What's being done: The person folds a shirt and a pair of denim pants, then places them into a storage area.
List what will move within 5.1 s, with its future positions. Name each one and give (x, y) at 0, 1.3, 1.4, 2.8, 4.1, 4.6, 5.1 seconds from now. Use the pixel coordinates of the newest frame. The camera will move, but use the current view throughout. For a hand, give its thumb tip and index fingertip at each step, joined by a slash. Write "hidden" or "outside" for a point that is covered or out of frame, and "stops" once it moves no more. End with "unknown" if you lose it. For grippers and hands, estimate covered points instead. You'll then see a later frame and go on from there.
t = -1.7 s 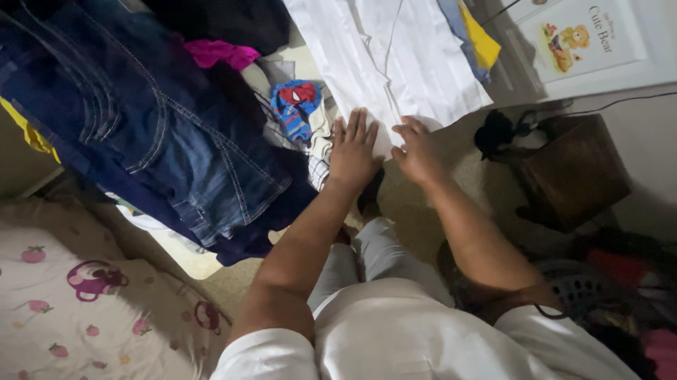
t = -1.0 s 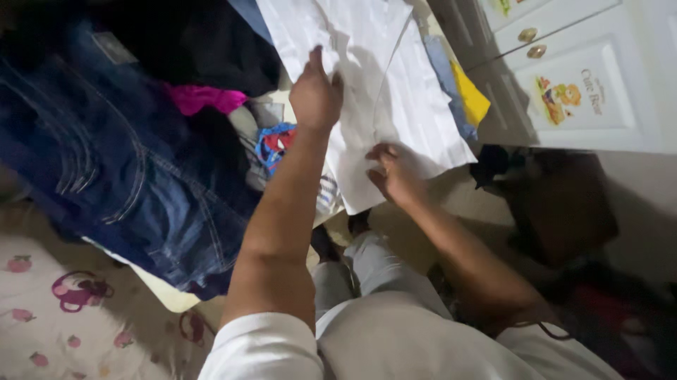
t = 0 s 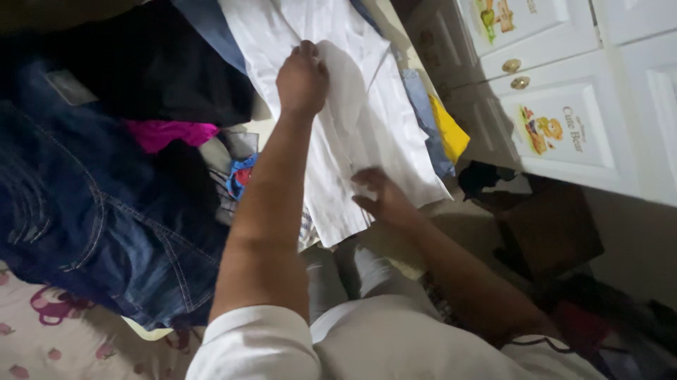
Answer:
white collared shirt: (344, 111) (338, 96) (330, 96) (309, 97) (315, 106) (322, 108) (326, 108)
left hand: (320, 61)/(315, 50) (332, 5)/(332, 7) (315, 11)/(320, 10) (283, 55)/(268, 27) (328, 158)/(322, 159) (335, 166)/(326, 152) (351, 176)/(335, 160)
right hand: (356, 198)/(355, 179) (395, 174)/(401, 172) (383, 180)/(384, 179) (329, 211)/(330, 201) (363, 211)/(364, 196) (373, 171)/(376, 156) (366, 123)/(367, 105)

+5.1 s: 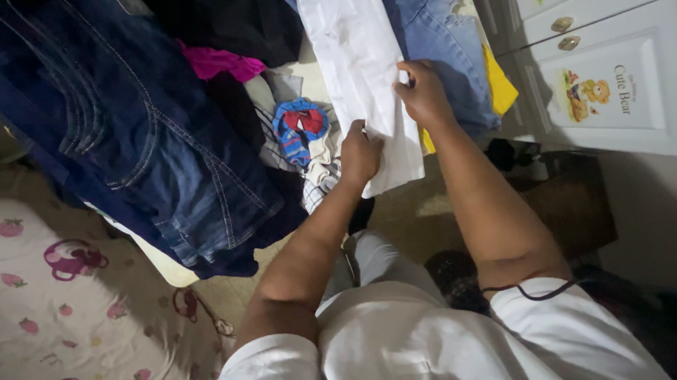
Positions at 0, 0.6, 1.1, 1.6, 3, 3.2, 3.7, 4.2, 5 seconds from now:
white collared shirt: (360, 69) (363, 71) (371, 78) (366, 73) (368, 79) (364, 79) (356, 80) (347, 76) (332, 47)
left hand: (380, 138)/(364, 123) (380, 148)/(382, 146) (383, 167)/(373, 150) (414, 146)/(399, 101) (382, 129)/(386, 90) (379, 129)/(384, 90) (378, 131)/(390, 107) (374, 115)/(384, 106) (338, 92)/(345, 87)
right hand: (397, 87)/(400, 70) (407, 168)/(411, 142) (416, 170)/(419, 150) (435, 152)/(436, 146) (408, 173)/(404, 171) (402, 174)/(398, 170) (421, 166)/(423, 150) (414, 140)/(416, 124) (381, 60)/(367, 66)

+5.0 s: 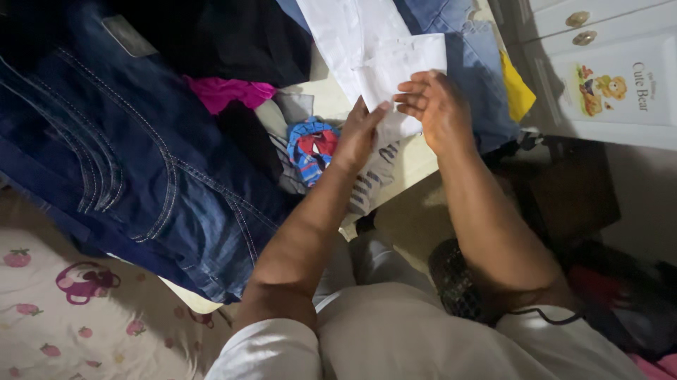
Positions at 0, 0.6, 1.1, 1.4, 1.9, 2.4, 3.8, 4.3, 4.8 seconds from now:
white collared shirt: (376, 58) (380, 60) (374, 63) (376, 63) (375, 61) (376, 60) (384, 64) (382, 62) (419, 87)
left hand: (380, 104)/(383, 96) (386, 121)/(381, 112) (379, 132)/(374, 118) (379, 131)/(355, 105) (395, 113)/(372, 64) (393, 103)/(368, 57) (423, 106)/(433, 63) (426, 106)/(431, 63) (460, 127)/(464, 90)
right hand: (435, 74)/(416, 79) (429, 87)/(441, 61) (428, 82)/(431, 60) (428, 80)/(429, 61) (420, 84)/(420, 68) (423, 79)/(425, 65) (423, 135)/(410, 135) (422, 130)/(412, 127) (480, 155)/(476, 139)

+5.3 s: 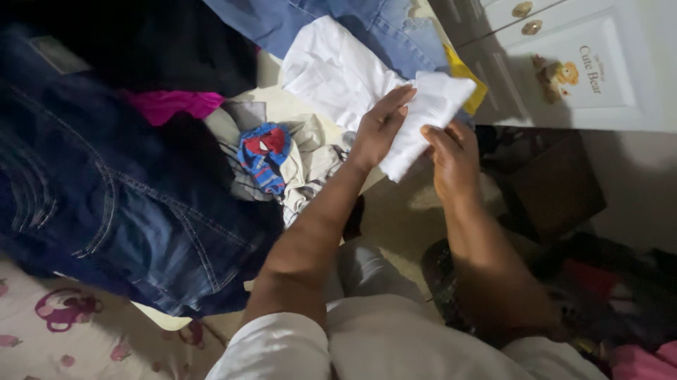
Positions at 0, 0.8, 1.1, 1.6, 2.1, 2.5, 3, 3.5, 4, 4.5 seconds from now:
white collared shirt: (372, 90) (347, 65) (342, 71) (346, 74) (343, 76) (346, 69) (419, 49) (467, 85) (501, 170) (550, 209)
left hand: (405, 111)/(411, 90) (319, 101)/(344, 92) (330, 100)/(345, 103) (329, 106)/(340, 109) (324, 106)/(297, 102) (330, 93)/(328, 91) (431, 92)/(417, 66) (411, 107)/(387, 66) (471, 170)/(468, 140) (515, 210)/(525, 181)
right hand: (427, 129)/(422, 118) (323, 47)/(325, 59) (347, 59)/(349, 49) (328, 91)/(338, 48) (338, 93)/(348, 51) (343, 126)/(347, 76) (429, 74)/(430, 57) (499, 97)/(494, 68) (567, 168)/(547, 138) (580, 244)/(589, 194)

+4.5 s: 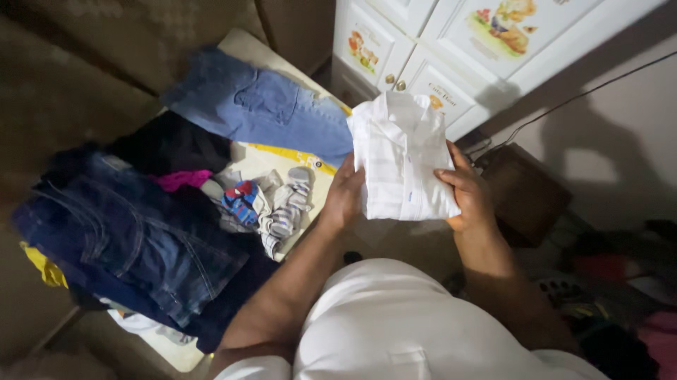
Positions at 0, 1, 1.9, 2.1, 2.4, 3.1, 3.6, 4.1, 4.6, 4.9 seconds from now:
white collared shirt: (403, 158) (394, 130) (384, 99) (398, 85) (474, 24) outside outside outside outside outside
left hand: (365, 164)/(375, 146) (365, 132)/(381, 118) (352, 109)/(366, 94) (366, 90)/(387, 81) (433, 36)/(454, 28) outside outside outside outside outside
right hand: (442, 174)/(436, 140) (424, 174)/(444, 120) (349, 180)/(370, 116) (366, 168)/(385, 102) (440, 130)/(458, 58) (546, 8)/outside outside outside outside outside

